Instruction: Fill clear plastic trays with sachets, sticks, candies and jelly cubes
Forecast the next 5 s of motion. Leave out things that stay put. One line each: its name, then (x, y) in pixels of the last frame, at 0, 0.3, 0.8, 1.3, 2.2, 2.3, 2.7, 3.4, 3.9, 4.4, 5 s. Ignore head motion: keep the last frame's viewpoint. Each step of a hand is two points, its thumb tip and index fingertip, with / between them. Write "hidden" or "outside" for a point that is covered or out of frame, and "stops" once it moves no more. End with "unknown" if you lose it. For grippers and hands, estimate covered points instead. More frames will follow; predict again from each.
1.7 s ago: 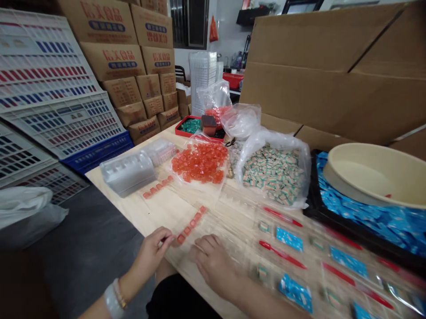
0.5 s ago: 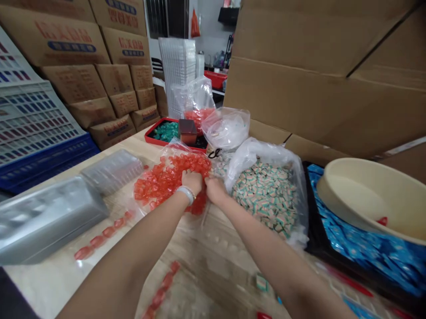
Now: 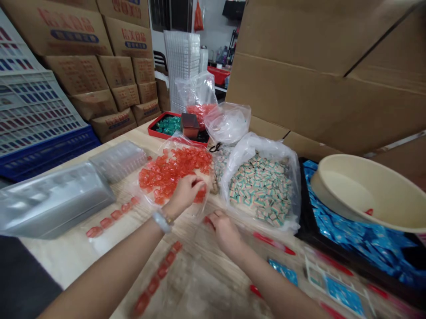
handful of red jelly cubes: (199, 190) (193, 224) (209, 250) (215, 248) (205, 214) (207, 222) (221, 244) (217, 228) (219, 226) (216, 223) (232, 229)
left hand: (203, 182)/(203, 186) (196, 219)/(194, 225) (212, 256)/(212, 255) (217, 238)/(218, 250) (209, 220)/(211, 217) (212, 228)/(216, 226) (226, 253)/(226, 253) (213, 240)/(224, 233) (215, 239)/(227, 236) (213, 238)/(222, 237) (244, 228)/(243, 233)
right hand: (210, 222)/(205, 224) (206, 225)/(202, 221) (211, 261)/(218, 257) (222, 251)/(218, 248) (210, 217)/(208, 215) (215, 226)/(213, 222) (228, 257)/(226, 252) (229, 227)/(225, 224) (227, 227)/(227, 227) (224, 227)/(220, 224) (243, 227)/(241, 227)

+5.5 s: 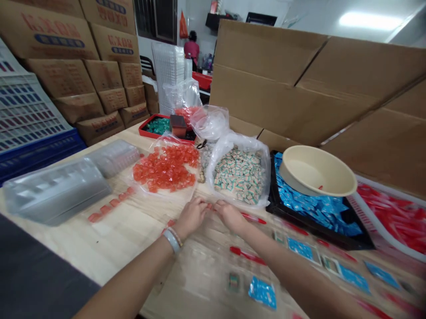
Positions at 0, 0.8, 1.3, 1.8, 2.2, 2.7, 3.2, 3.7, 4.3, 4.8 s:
handful of red jelly cubes: hidden hidden (188, 168) (191, 187) (198, 223) (204, 252) (159, 242) (208, 290) (154, 273) (193, 262)
left hand: (203, 209)/(208, 208) (201, 190)/(201, 198) (197, 174)/(197, 176) (195, 182)/(195, 183) (200, 224)/(203, 215) (207, 254)/(208, 244) (177, 237)/(177, 229) (212, 296)/(214, 279) (151, 275)/(157, 254) (191, 260)/(192, 258)
right hand: (217, 212)/(211, 214) (199, 192)/(196, 186) (226, 209)/(225, 212) (221, 212)/(221, 210) (202, 222)/(197, 216) (209, 259)/(214, 255) (252, 290)/(248, 287) (219, 289)/(214, 292) (210, 264)/(209, 267) (196, 267)/(191, 260)

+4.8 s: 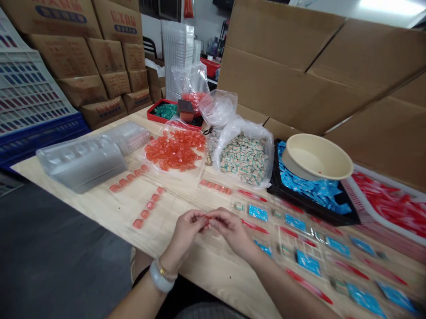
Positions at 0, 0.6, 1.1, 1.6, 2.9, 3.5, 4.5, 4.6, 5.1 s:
handful of red jelly cubes: hidden hidden (178, 166) (181, 169) (192, 227) (194, 216) (195, 219) (196, 216) (195, 220)
left hand: (206, 218)/(206, 218) (199, 233)/(206, 229) (185, 170)/(185, 170) (183, 170)/(184, 167) (194, 229)/(199, 226) (196, 222)/(197, 210) (187, 227)/(196, 214) stops
right hand: (211, 222)/(206, 218) (212, 228)/(210, 230) (205, 186)/(201, 182) (196, 169)/(194, 168) (205, 223)/(202, 226) (202, 222)/(193, 219) (196, 214)/(199, 216) (198, 213)/(200, 215) (198, 220)/(197, 216)

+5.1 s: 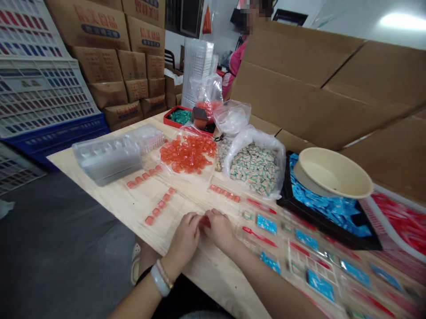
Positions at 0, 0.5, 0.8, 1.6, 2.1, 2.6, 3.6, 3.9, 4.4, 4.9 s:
left hand: (196, 226)/(206, 218) (205, 220)/(209, 224) (205, 222)/(212, 221) (190, 167)/(194, 168) (191, 169)/(195, 166) (200, 191)/(203, 188) (203, 214)/(205, 218) (201, 216)/(200, 220) (199, 218)/(199, 222) (211, 238)/(218, 226)
right hand: (206, 223)/(206, 219) (210, 226)/(206, 224) (210, 222)/(206, 223) (207, 161)/(203, 158) (198, 169)/(195, 171) (209, 185)/(206, 185) (210, 255)/(209, 257) (212, 252)/(210, 256) (213, 252)/(210, 256) (241, 250)/(235, 247)

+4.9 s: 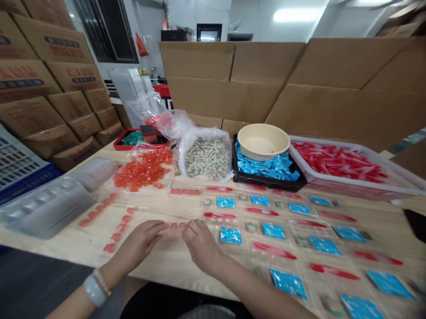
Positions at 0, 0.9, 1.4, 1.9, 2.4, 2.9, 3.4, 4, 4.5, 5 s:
clear plastic tray with jelly cubes: (184, 198) (184, 198) (184, 198) (184, 198) (185, 196) (183, 204) (182, 203) (219, 226) (222, 230) (233, 230)
clear plastic tray with jelly cubes: (174, 233) (221, 191) (224, 181) (222, 194) (219, 197) stops
left hand: (162, 238)/(169, 225) (208, 183)/(207, 181) (219, 175)/(219, 171) (210, 189)/(208, 178) (191, 198)/(192, 197) (181, 213)/(182, 215) (180, 222)/(182, 220) (195, 233)/(199, 216) (207, 218)/(208, 214) (131, 248)/(133, 243)

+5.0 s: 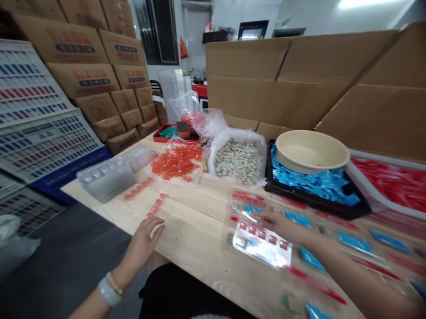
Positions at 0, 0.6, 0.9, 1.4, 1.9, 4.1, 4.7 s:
clear plastic tray with jelly cubes: (160, 209) (177, 229) (174, 247) (172, 246) (185, 233) (321, 301) (321, 301)
clear plastic tray with jelly cubes: (142, 191) (142, 191) (142, 191) (139, 193) (153, 213) (314, 240) (314, 239)
clear plastic tray with jelly cubes: (262, 241) (247, 234) stops
left hand: (165, 228)/(166, 224) (143, 249)/(159, 237) (147, 252)/(163, 247) (147, 208)/(149, 204) (151, 222)/(154, 216) (315, 222)/(321, 223) (302, 268)/(313, 248)
right hand: (259, 219)/(254, 217) (245, 221)/(241, 215) (230, 231)/(226, 222) (171, 265)/(170, 246) (186, 233)/(178, 225) (337, 244)/(333, 235) (315, 314)/(300, 285)

